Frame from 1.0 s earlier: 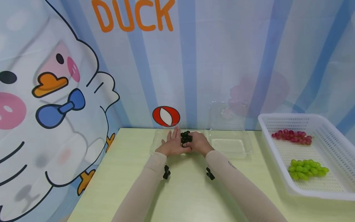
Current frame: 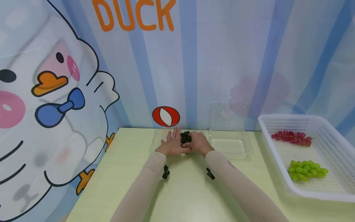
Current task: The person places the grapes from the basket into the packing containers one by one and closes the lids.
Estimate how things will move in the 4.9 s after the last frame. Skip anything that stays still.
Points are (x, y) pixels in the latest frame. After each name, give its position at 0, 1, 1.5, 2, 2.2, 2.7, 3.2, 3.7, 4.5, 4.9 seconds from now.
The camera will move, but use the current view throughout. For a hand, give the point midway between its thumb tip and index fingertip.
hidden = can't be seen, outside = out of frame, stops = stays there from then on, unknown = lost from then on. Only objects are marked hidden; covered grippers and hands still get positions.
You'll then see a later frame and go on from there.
right hand: (185, 138) (188, 138) (192, 138) (197, 135) (201, 133) (211, 130) (216, 129) (222, 127) (231, 128) (235, 128)

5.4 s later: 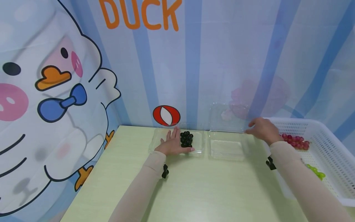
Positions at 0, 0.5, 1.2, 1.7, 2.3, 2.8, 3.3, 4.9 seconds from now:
red grape bunch: (293, 141) (293, 141) (293, 141) (293, 141) (293, 141) (293, 141) (293, 141) (283, 138)
right hand: (241, 128) (244, 126) (253, 119) (258, 118) (263, 120) (272, 122) unknown

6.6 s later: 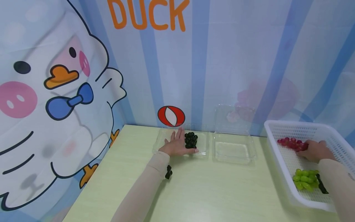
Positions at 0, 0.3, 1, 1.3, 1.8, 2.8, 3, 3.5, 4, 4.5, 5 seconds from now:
red grape bunch: (295, 144) (295, 144) (295, 144) (295, 144) (295, 144) (296, 144) (296, 145) (296, 144) (295, 144) (295, 140) (294, 136)

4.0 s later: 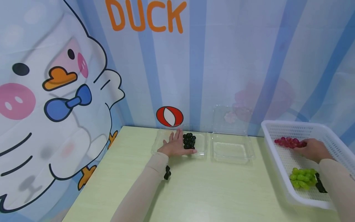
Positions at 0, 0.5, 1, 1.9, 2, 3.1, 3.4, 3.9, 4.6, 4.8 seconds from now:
red grape bunch: (292, 143) (291, 140) (290, 135) (288, 128) (287, 128) (278, 126) (274, 126) (268, 126) (260, 126) (259, 125)
right hand: (287, 146) (285, 144) (283, 140) (282, 132) (281, 132) (271, 130) (268, 130) (263, 129) (256, 128) (256, 128)

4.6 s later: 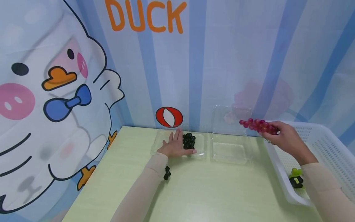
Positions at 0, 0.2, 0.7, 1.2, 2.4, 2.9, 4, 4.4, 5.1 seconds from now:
red grape bunch: (260, 126) (259, 125) (256, 123) (250, 122) (236, 122) (231, 124) (221, 129) (219, 130) (214, 130)
right hand: (256, 129) (255, 128) (252, 127) (248, 127) (234, 127) (229, 128) (220, 132) (218, 133) (212, 133)

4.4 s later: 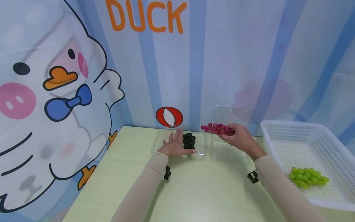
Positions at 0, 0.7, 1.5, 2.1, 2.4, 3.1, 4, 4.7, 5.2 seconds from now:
red grape bunch: (219, 129) (213, 129) (210, 129) (206, 129) (204, 130) (197, 131) (193, 133) (193, 133) hidden
right hand: (218, 133) (212, 133) (208, 134) (205, 136) (202, 135) (198, 134) (194, 135) (192, 137) (191, 138)

